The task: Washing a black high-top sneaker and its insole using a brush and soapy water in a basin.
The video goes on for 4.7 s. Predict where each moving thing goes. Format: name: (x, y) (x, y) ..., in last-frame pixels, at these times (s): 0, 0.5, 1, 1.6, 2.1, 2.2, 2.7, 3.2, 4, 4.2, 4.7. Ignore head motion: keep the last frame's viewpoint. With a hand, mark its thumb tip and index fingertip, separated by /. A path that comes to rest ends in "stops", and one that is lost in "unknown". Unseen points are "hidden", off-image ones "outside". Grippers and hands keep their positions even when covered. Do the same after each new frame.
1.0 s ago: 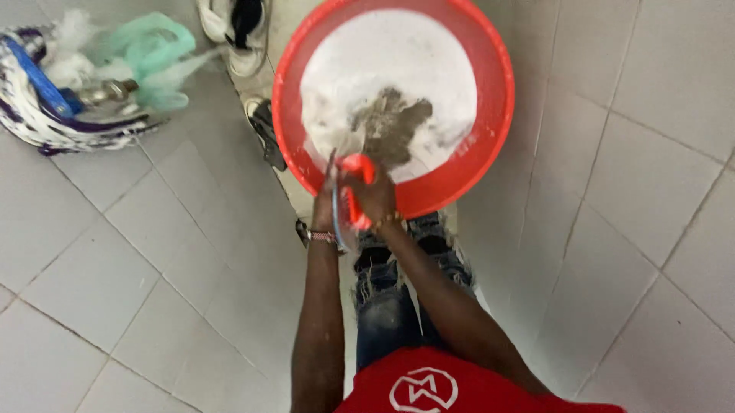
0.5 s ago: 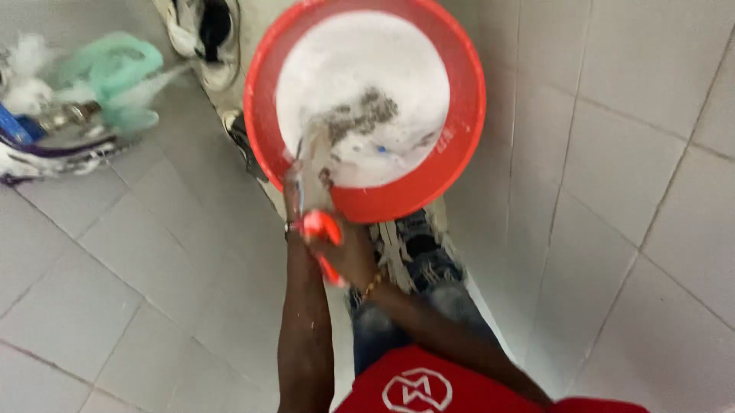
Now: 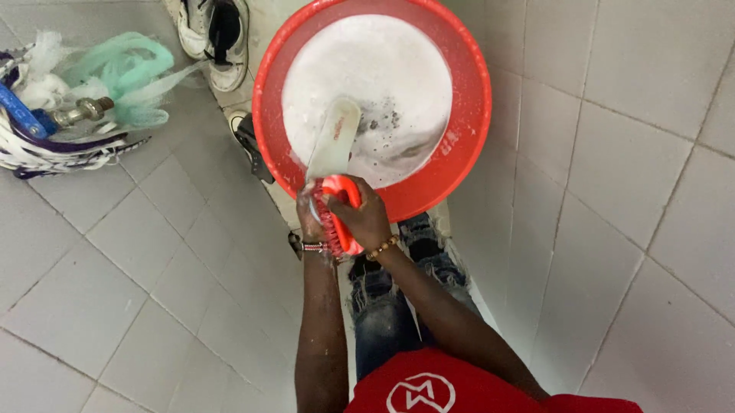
white and blue insole: (332, 155) (321, 177) (319, 145) (328, 112) (325, 122) (324, 124) (373, 151) (368, 182) (389, 193) (376, 200) (340, 237)
red-orange scrub brush: (339, 215) (347, 218) (344, 181) (406, 132) (376, 159) stops
left hand: (305, 182)/(318, 169) (307, 205)/(316, 206) (328, 214)/(334, 194) (350, 138)/(333, 142) (327, 135)/(326, 145) (337, 135)/(338, 141) (342, 182)/(352, 183) (369, 170)/(372, 159) (326, 196)/(320, 189) (352, 215)/(352, 202) (333, 249)/(332, 224)
right hand: (326, 209)/(333, 188) (330, 201)/(340, 182) (326, 170)/(334, 150) (413, 113)/(409, 114) (365, 102)/(360, 101) (360, 121)/(354, 112) (375, 167)/(373, 151) (386, 216)/(375, 194) (420, 175)/(418, 160) (408, 196)/(398, 175) (354, 257)/(342, 212)

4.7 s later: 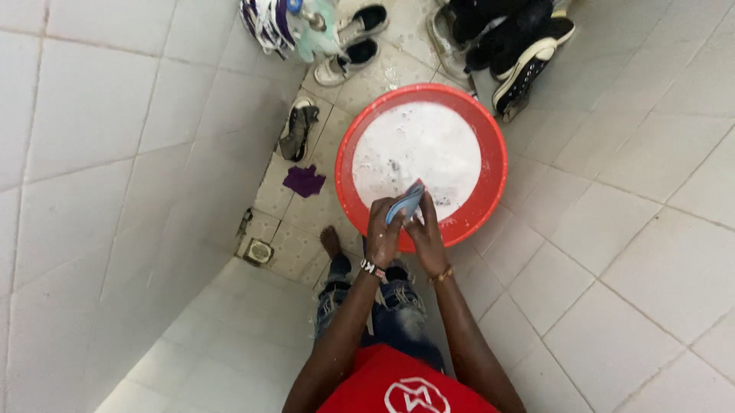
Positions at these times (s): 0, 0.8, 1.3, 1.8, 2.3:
white and blue insole: (405, 205) (429, 215) (439, 204) (449, 212) (437, 213)
left hand: (399, 208)/(399, 197) (423, 227)/(430, 216) (428, 212)/(423, 199) (429, 239)/(425, 238) (422, 238)/(423, 234)
right hand: (406, 223)/(421, 191) (425, 211)/(415, 202) (424, 192)/(422, 188) (445, 189)/(437, 215) (438, 183)/(433, 208)

